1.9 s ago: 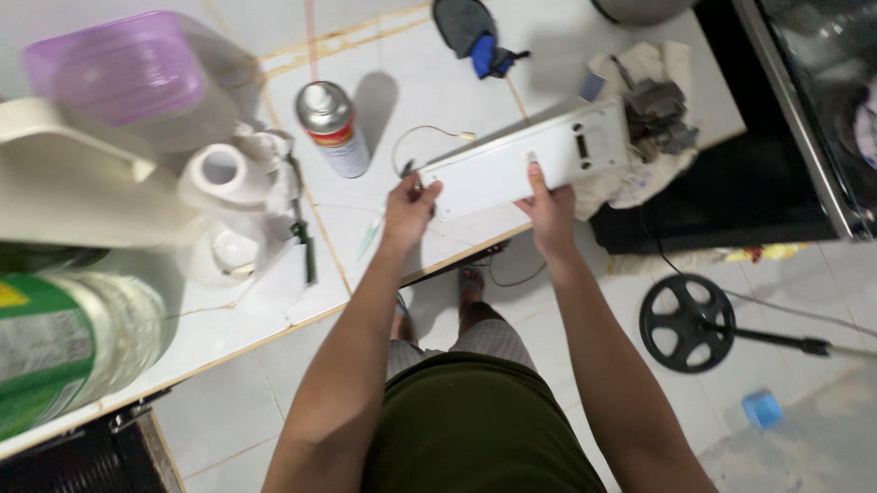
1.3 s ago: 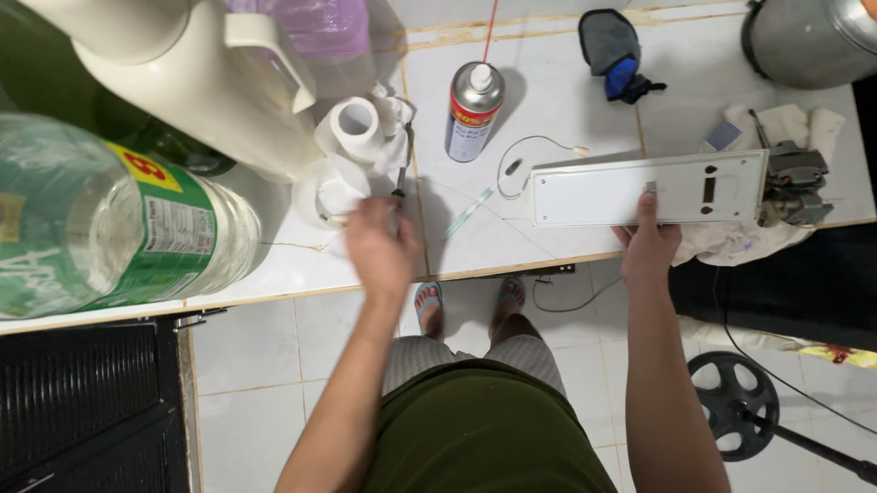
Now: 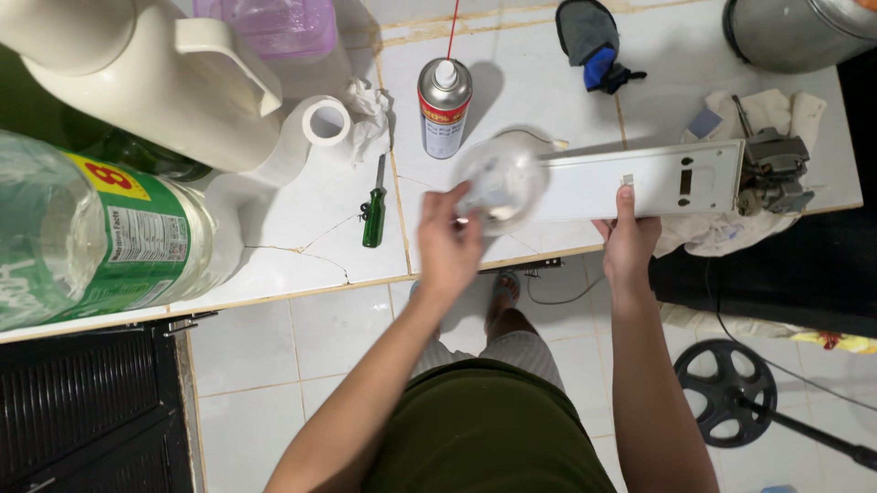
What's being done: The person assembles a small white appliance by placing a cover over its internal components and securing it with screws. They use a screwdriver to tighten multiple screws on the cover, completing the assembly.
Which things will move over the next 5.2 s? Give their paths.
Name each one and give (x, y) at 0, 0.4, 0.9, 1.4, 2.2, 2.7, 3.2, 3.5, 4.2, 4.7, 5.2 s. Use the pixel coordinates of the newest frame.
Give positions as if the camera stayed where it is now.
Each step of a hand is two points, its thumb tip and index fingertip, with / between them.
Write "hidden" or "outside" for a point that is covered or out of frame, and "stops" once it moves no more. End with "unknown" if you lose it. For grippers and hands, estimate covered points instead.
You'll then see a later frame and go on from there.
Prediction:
white appliance housing with cover: (626, 183) (621, 186) (613, 188) (613, 186) (617, 181) (620, 181) (598, 186) (607, 184) (613, 185) (623, 185) (626, 185)
clear round plastic tub: (499, 183) (537, 102) (504, 88) (497, 64) (510, 56) stops
small screw with dark washer: (364, 210) (364, 210) (364, 210) (364, 210) (352, 212) (461, 201) (601, 186) (712, 175) (758, 174) (774, 176) (776, 175)
left hand: (469, 210)/(466, 184) (526, 141)/(523, 129) (511, 134)/(502, 109) (509, 121)/(495, 83) (350, 226)/(348, 213) (405, 199)/(399, 198) (692, 170)/(697, 161) (700, 163)/(703, 154) (741, 175)/(743, 166) (759, 176)/(768, 167) (758, 174)/(769, 165)
right hand: (626, 190)/(627, 183) (622, 194)/(617, 189) (614, 196)/(610, 188) (614, 195)/(610, 187) (616, 187)/(613, 181) (623, 192)/(618, 188) (607, 206)/(601, 200) (606, 202)/(599, 200) (610, 202)/(609, 199) (612, 203)/(615, 205) (614, 204)/(618, 208)

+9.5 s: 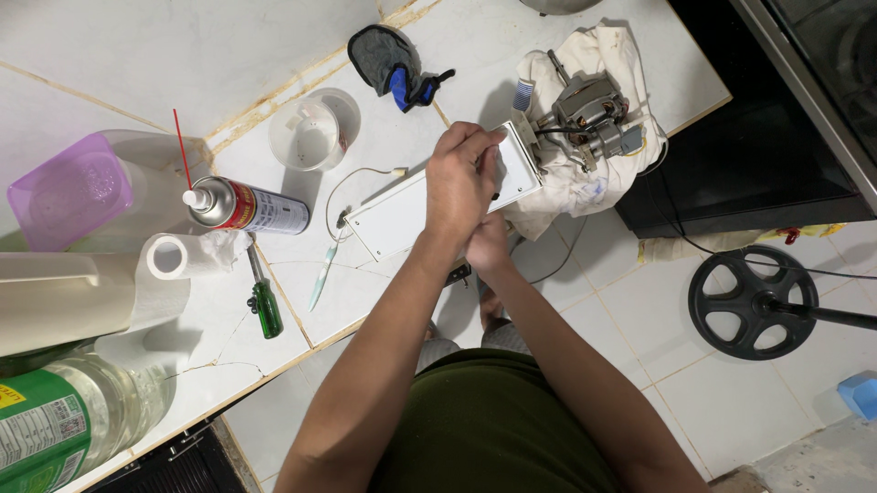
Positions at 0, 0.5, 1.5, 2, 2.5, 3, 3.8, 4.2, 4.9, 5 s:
small screw with dark washer: hidden hidden hidden hidden (256, 311) (235, 306) (519, 194) (529, 193) stops
left hand: (493, 149)/(500, 133) (492, 154)/(499, 135) (414, 234)/(385, 193) (372, 248)/(352, 225) (248, 318)/(244, 308) (239, 296)/(237, 294) (516, 197)/(517, 189) (526, 195)/(528, 190) stops
right hand: (455, 215)/(457, 217) (460, 210)/(457, 200) (445, 204)/(449, 199) (458, 206)/(481, 180) (453, 202)/(463, 183) (459, 206)/(475, 182) (478, 209)/(495, 188) (496, 198)/(490, 183) (500, 199)/(490, 183) (507, 197)/(492, 181)

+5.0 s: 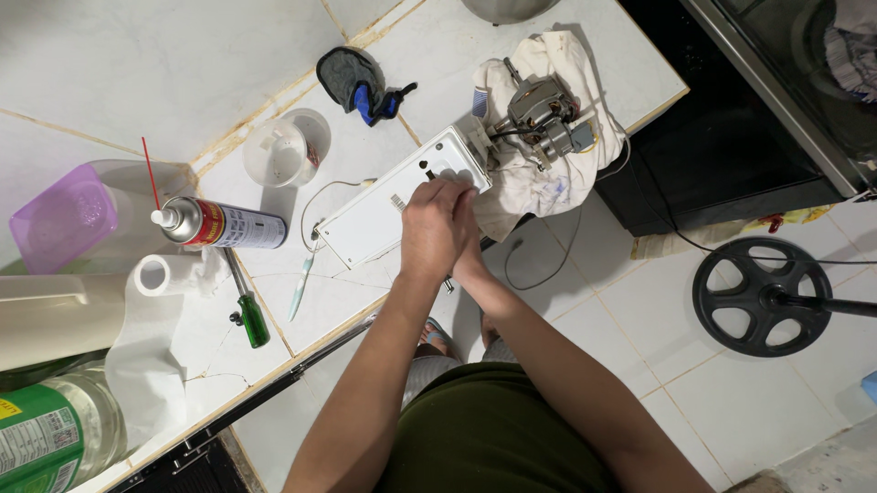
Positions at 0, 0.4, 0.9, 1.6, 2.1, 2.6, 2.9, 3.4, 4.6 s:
small screw with dark washer: (471, 189) (472, 190) (471, 188) (472, 188) (473, 188) (472, 190) (467, 189) (469, 192) (460, 173)
left hand: (472, 194)/(466, 187) (472, 196)/(468, 190) (468, 199)/(468, 187) (474, 197)/(464, 196) (473, 198)/(472, 188) (468, 203)/(468, 193) (465, 199)/(462, 194) (469, 198)/(465, 192) (375, 236)/(345, 213)
right hand: (467, 199)/(457, 187) (462, 201)/(456, 189) (454, 205)/(451, 193) (457, 202)/(439, 202) (450, 206)/(428, 204) (447, 206)/(429, 205) (447, 206)/(426, 207) (446, 208)/(424, 207) (397, 234)/(414, 214)

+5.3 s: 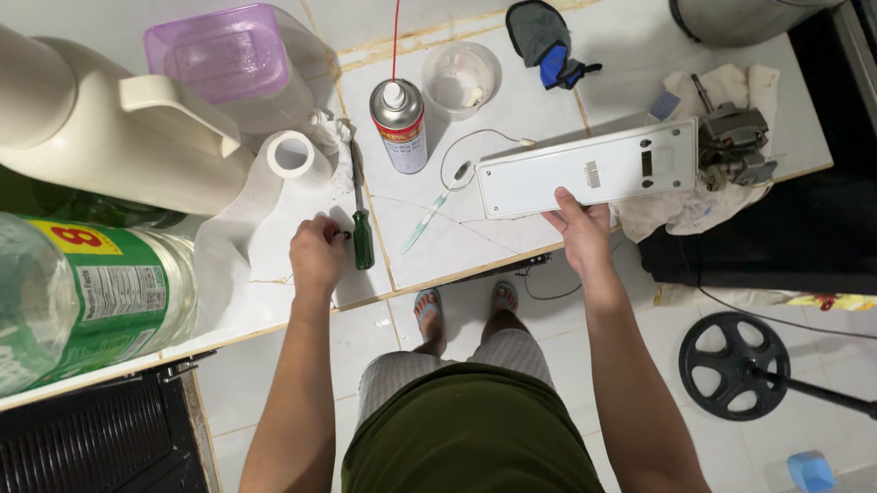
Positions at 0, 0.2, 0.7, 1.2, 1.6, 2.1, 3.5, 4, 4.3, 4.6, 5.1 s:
small screw with dark washer: (333, 234) (327, 231) (443, 203) (466, 171) (469, 170) (473, 170) stops
left hand: (337, 235)/(336, 227) (335, 231)/(330, 222) (441, 207)/(438, 201) (465, 180)/(465, 176) (468, 174)/(469, 172) (474, 172)/(471, 171) (480, 170)/(476, 159) (479, 165)/(473, 166) (479, 165)/(480, 157) (487, 166)/(485, 158) (486, 168)/(475, 164)
right hand: (560, 191)/(565, 181) (563, 191)/(563, 181) (552, 193)/(561, 184) (547, 191)/(558, 183) stops

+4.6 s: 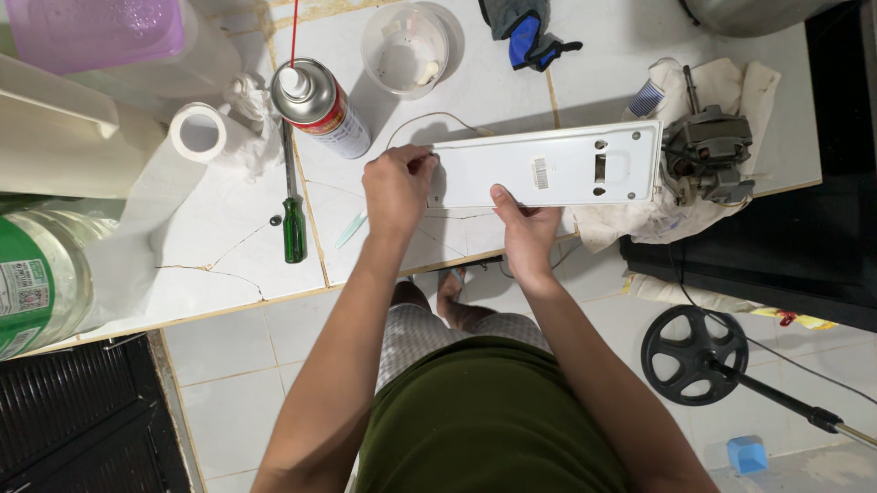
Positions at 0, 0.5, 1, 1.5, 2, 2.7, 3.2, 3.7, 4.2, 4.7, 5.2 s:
small screw with dark washer: (275, 220) (275, 220) (275, 220) (275, 220) (258, 221) (421, 201) (430, 195) (429, 193) (433, 193) stops
left hand: (430, 160)/(429, 150) (431, 160)/(419, 154) (428, 160)/(425, 140) (263, 236)/(257, 207) (251, 218)/(254, 210) (415, 204)/(418, 196) (425, 199)/(425, 192) (424, 195)/(423, 193) (424, 193)/(426, 187) (425, 192)/(426, 186) (431, 197)/(432, 191)

